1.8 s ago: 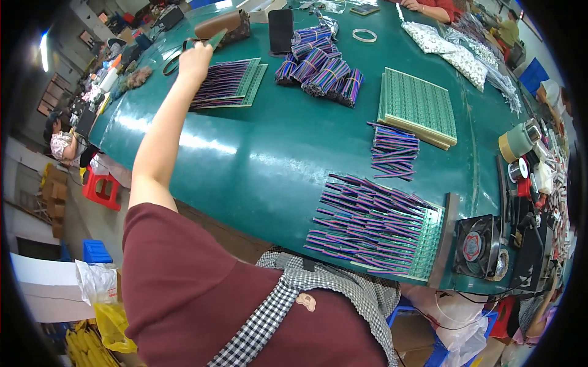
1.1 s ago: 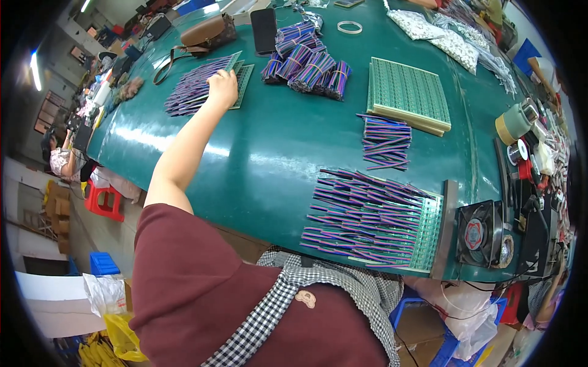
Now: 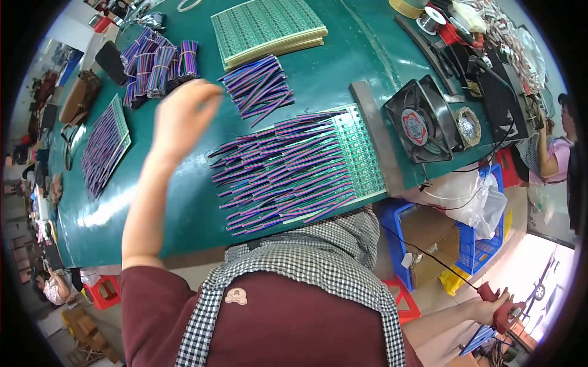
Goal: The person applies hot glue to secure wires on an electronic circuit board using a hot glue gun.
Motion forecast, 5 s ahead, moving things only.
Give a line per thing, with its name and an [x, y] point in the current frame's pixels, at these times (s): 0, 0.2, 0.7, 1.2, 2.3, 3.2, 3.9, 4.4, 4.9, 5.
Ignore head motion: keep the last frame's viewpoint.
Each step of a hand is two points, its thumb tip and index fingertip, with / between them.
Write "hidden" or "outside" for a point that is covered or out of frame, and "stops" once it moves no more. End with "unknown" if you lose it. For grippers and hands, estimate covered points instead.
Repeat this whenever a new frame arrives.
red soldering gun: [505, 314] [505, 322] [439, 235] [421, 199] [420, 204] [420, 209] [417, 213] stops
short multicolored ribbon wire: hidden hidden [279, 99] [337, 104] [342, 117] stops
left hand: [203, 100]/[201, 90] [280, 107]/[277, 95] [274, 107]/[276, 101] [335, 108]/[332, 101] [328, 146]/[343, 125] stops
right hand: [509, 293]/[512, 298] [506, 304]/[514, 300] [396, 249]/[421, 217] [387, 217]/[400, 189] [396, 228]/[405, 193] [394, 229]/[406, 195] [387, 238]/[404, 199] [390, 234]/[407, 197] [393, 236]/[405, 199] [388, 241]/[403, 201]

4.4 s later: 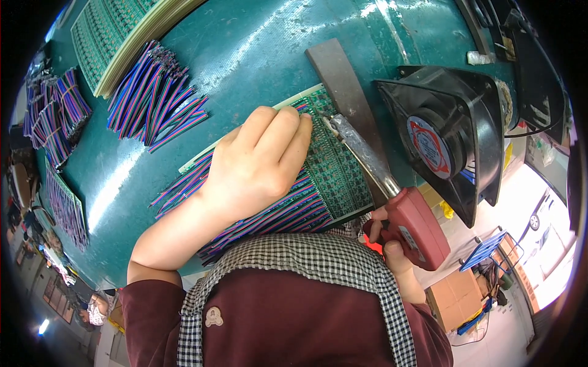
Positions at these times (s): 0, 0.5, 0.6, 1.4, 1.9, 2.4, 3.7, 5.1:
red soldering gun: [412, 219] [411, 220] [410, 220] [412, 224] [402, 215] [448, 287] [425, 262] [411, 223]
short multicolored ribbon wire: [301, 107] [301, 107] [301, 107] [301, 107] hidden hidden [287, 107] [287, 107]
short multicolored ribbon wire: hidden hidden hidden hidden hidden hidden [227, 95] [301, 123]
right hand: [373, 248]/[401, 188] [377, 251]/[399, 190] [371, 253]/[396, 192] [365, 243]/[396, 199] [361, 230]/[390, 189] [425, 278]/[411, 262] [393, 273]/[396, 236] [366, 241]/[394, 199]

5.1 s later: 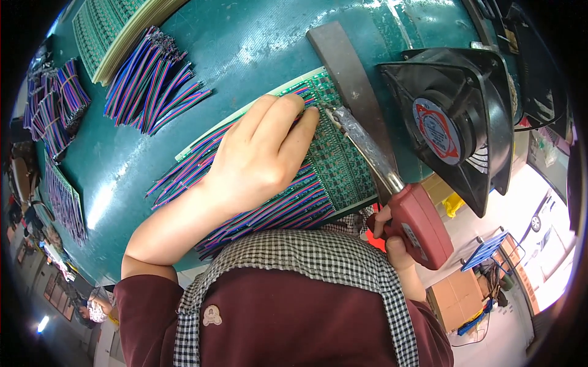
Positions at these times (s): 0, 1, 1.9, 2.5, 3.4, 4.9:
right hand: [370, 236]/[399, 192] [367, 227]/[398, 190] [371, 224]/[380, 209] [371, 233]/[401, 195] [367, 236]/[394, 197] [395, 251]/[406, 197]

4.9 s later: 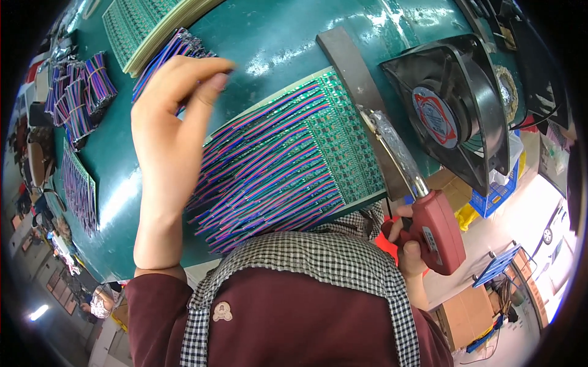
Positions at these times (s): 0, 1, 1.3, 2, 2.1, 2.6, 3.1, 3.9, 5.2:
red soldering gun: [434, 223] [425, 221] [422, 221] [423, 224] [423, 224] [422, 225] [419, 226] [434, 230] [421, 225]
short multicolored ribbon wire: [200, 84] [322, 111] [321, 111] [322, 111] [322, 111] [325, 109] [325, 110] [310, 111] [310, 111]
left hand: [221, 85]/[225, 69] [307, 141]/[326, 116] [307, 143]/[328, 116] [308, 143]/[326, 118] [308, 143]/[326, 118] [314, 142]/[324, 120] [313, 139]/[320, 122] [226, 93]/[223, 75] [319, 144]/[326, 127]
right hand: [406, 248]/[416, 197] [382, 239]/[415, 193] [378, 235]/[405, 197] [380, 237]/[414, 196] [381, 235]/[412, 197] [381, 239]/[410, 198] [380, 236]/[402, 203] [405, 254]/[416, 205] [382, 244]/[412, 198]

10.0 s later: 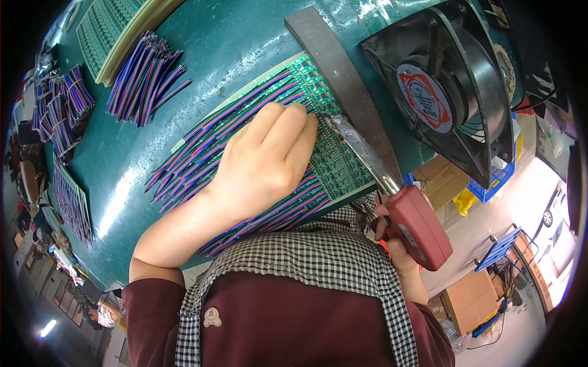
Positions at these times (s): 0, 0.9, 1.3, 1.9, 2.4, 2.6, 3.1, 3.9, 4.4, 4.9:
red soldering gun: [414, 219] [413, 215] [421, 217] [428, 222] [428, 227] [424, 225] [418, 221] [415, 221] [422, 224] [414, 222]
short multicolored ribbon wire: hidden hidden hidden [176, 76] [308, 116] stops
left hand: [299, 141]/[307, 118] [295, 144]/[305, 115] [294, 144]/[304, 118] [171, 86]/[171, 73] [298, 147]/[311, 126] [295, 150]/[313, 121] [295, 147]/[310, 119] stops
right hand: [372, 234]/[406, 188] [375, 230]/[403, 186] [374, 232]/[408, 188] [400, 250]/[407, 196] [395, 253]/[413, 194] [383, 246]/[412, 192] [375, 241]/[407, 191] [374, 237]/[407, 192] [377, 248]/[414, 194] [376, 240]/[407, 192]

